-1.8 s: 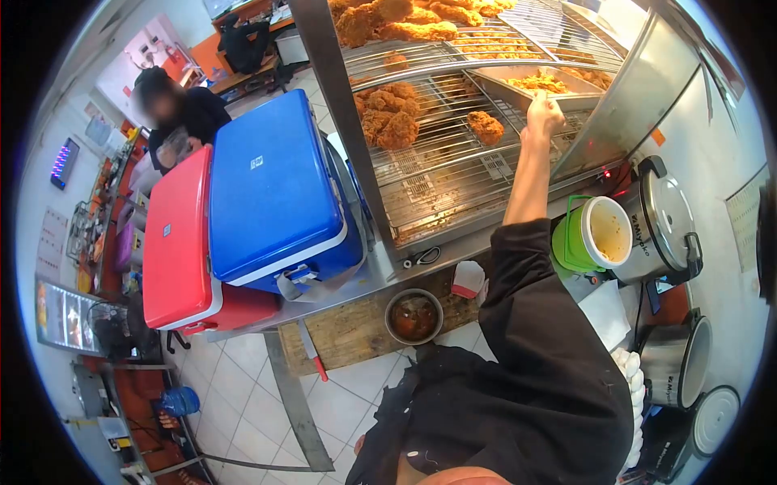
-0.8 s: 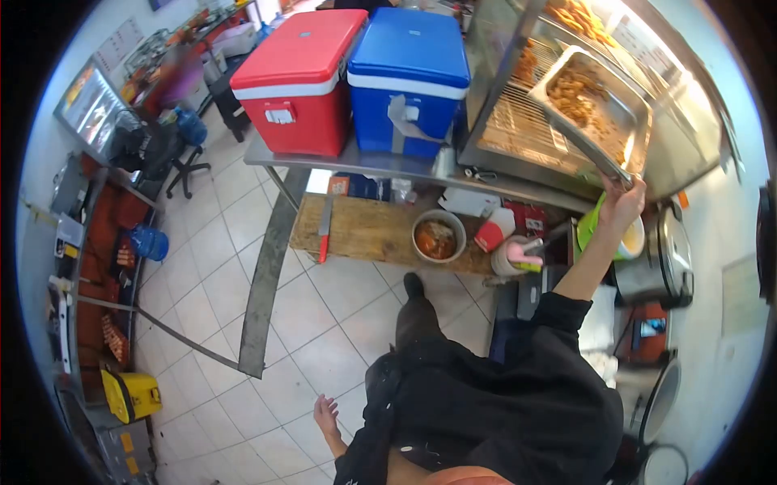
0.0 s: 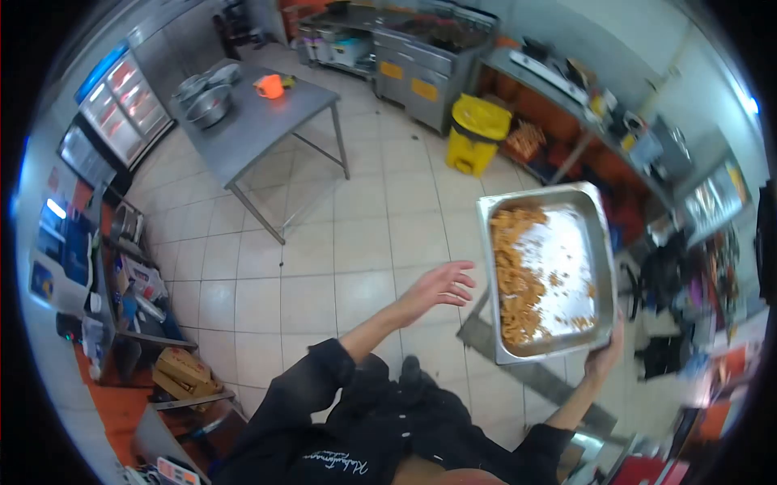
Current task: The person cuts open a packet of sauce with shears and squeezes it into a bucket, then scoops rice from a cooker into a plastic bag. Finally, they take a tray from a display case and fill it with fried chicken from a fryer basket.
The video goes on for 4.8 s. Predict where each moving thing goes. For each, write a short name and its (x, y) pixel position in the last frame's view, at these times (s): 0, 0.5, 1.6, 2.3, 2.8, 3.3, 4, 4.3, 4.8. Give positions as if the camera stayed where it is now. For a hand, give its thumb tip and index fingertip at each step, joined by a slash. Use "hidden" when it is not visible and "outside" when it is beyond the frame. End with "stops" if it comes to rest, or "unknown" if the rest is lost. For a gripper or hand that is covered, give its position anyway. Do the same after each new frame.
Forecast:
stainless steel tray: (545, 272) (320, 129) (319, 50) (327, 31) (341, 31) (360, 30) (376, 33) stops
left hand: (455, 264)/(470, 260) (288, 146)/(292, 147) (315, 54)/(314, 56) (327, 28)/(324, 31) (333, 29)/(333, 30) (346, 29)/(347, 29) (362, 32)/(364, 33) (366, 31)/(368, 33) (363, 28)/(358, 31)
right hand: (615, 323)/(613, 303) (388, 109)/(383, 110) (366, 28)/(366, 30) (379, 29)/(385, 25) (395, 20)/(401, 18) stops

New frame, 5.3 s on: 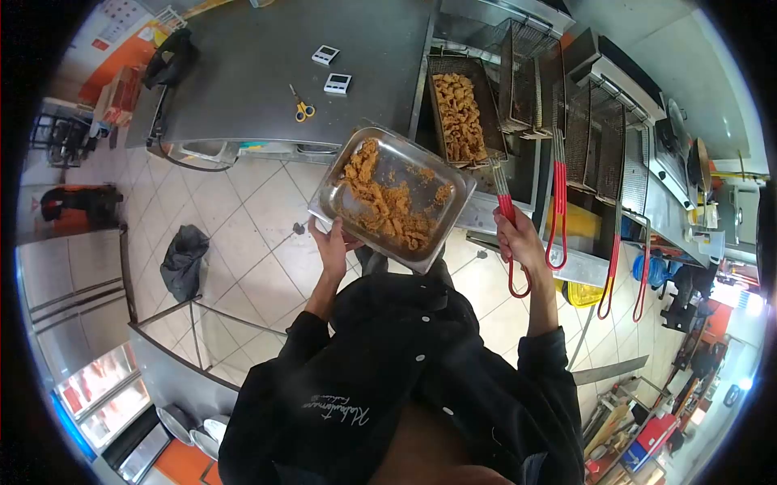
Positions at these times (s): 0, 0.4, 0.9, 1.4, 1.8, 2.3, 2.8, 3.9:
wire fryer basket with red handle: (465, 114) (464, 116) (461, 105) (459, 76) (465, 95) (465, 82) (463, 83) (463, 76)
batch of fried chicken pieces: (459, 118) (457, 118) (455, 108) (453, 81) (463, 98) (466, 89) (463, 88) (462, 78)
left hand: (338, 216)/(322, 212) (343, 221)/(313, 209) (331, 209)/(333, 219) (331, 223)/(333, 235) (332, 225)/(336, 236) (331, 225)/(334, 233) (340, 236)/(342, 245) (331, 223)/(336, 237)
right hand: (498, 213)/(494, 214) (501, 213)/(498, 214) (488, 197)/(488, 197) (468, 202)/(464, 204) (468, 185)/(466, 184) (470, 171)/(469, 170) (477, 175)/(477, 177) (469, 164)/(466, 165)

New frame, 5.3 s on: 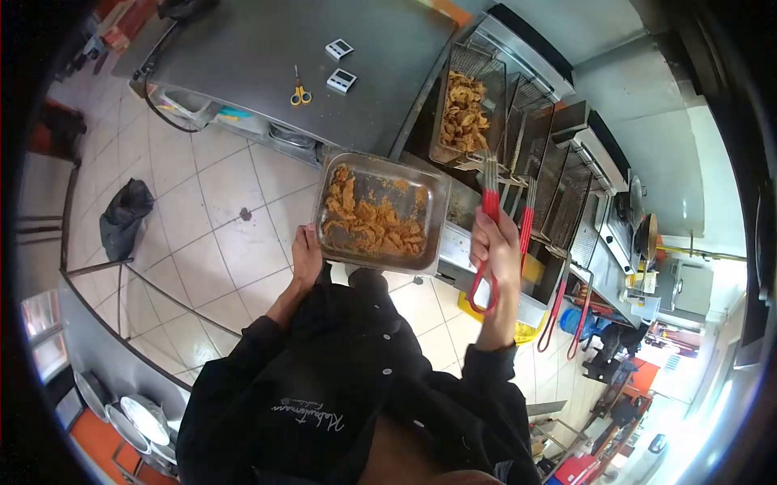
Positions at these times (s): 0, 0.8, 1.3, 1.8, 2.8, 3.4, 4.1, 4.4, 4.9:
stainless steel tray: (381, 212) (373, 199) (375, 181) (376, 180) (387, 184) (386, 185) (389, 188) (384, 190) (364, 192)
wire fryer basket with red handle: (471, 109) (442, 193) (440, 205) (445, 203) (419, 206) (329, 233) (350, 247) (360, 232) (305, 212)
batch of fried chicken pieces: (465, 113) (440, 201) (439, 214) (446, 215) (387, 214) (296, 245) (292, 252) (283, 246) (371, 194)
left hand: (310, 221)/(312, 232) (317, 191)/(316, 203) (323, 181)/(323, 192) (325, 181)/(325, 193) (328, 193)/(331, 197) (330, 197)/(332, 200) (329, 200)/(331, 203) (324, 201)/(326, 204) (318, 205)/(319, 207)
right hand: (484, 209)/(482, 213) (525, 384)/(523, 369) (548, 345)/(533, 319) (599, 347)/(591, 327) (636, 58)/(608, 108) outside/(305, 49) (239, 25)/(272, 55) outside unknown

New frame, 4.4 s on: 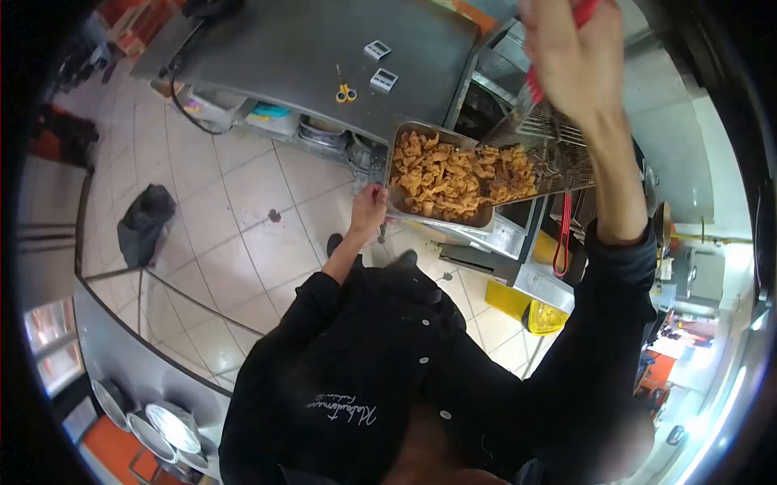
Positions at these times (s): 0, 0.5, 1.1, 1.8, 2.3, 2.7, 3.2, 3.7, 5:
stainless steel tray: (441, 176) (426, 177) (423, 178) (426, 178) (430, 175) (429, 174) (432, 175) (436, 173) (427, 176)
wire fryer basket with red handle: (534, 158) (533, 142) (507, 152) (517, 150) (528, 151) (525, 158) (530, 153) (548, 150) (537, 156)
batch of fried chicken pieces: (456, 176) (432, 178) (434, 177) (437, 177) (434, 178) (431, 177) (432, 177) (435, 177) (427, 179)
right hand: outside/(532, 9) outside outside/(655, 55) outside/(500, 8) outside/(581, 3) unknown

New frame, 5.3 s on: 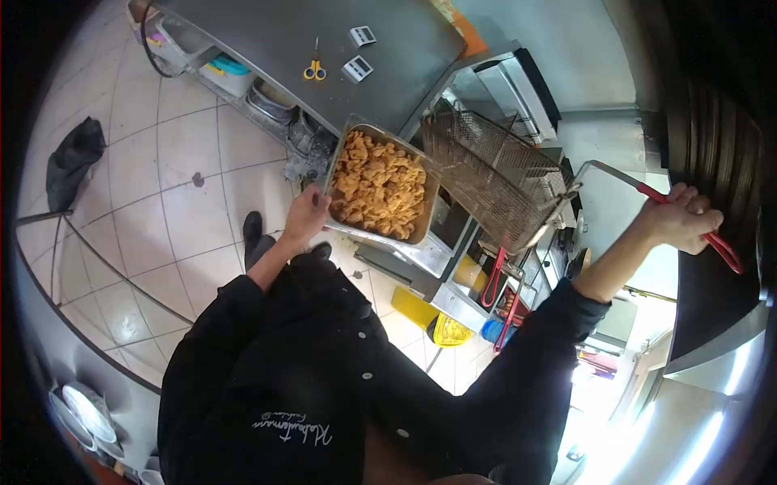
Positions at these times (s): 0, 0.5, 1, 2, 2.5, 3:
stainless steel tray: (381, 184) (384, 182) (386, 185) (381, 190) (374, 206) (363, 208)
wire fryer basket with red handle: (495, 179) (528, 128) (512, 132) (480, 142) stops
batch of fried chicken pieces: (379, 187) (382, 185) (386, 186) (380, 189) (374, 203) (364, 208)
left hand: (328, 194)/(322, 197) (325, 196)/(318, 199) (325, 196)/(320, 203) (321, 184)/(320, 159) (324, 173)/(329, 158) (333, 160)/(345, 157)
right hand: (717, 202)/(697, 217) (685, 143)/(672, 150) (638, 155)/(618, 165) (411, 247)/(408, 247) (383, 269)/(384, 267) (343, 263)/(346, 265)

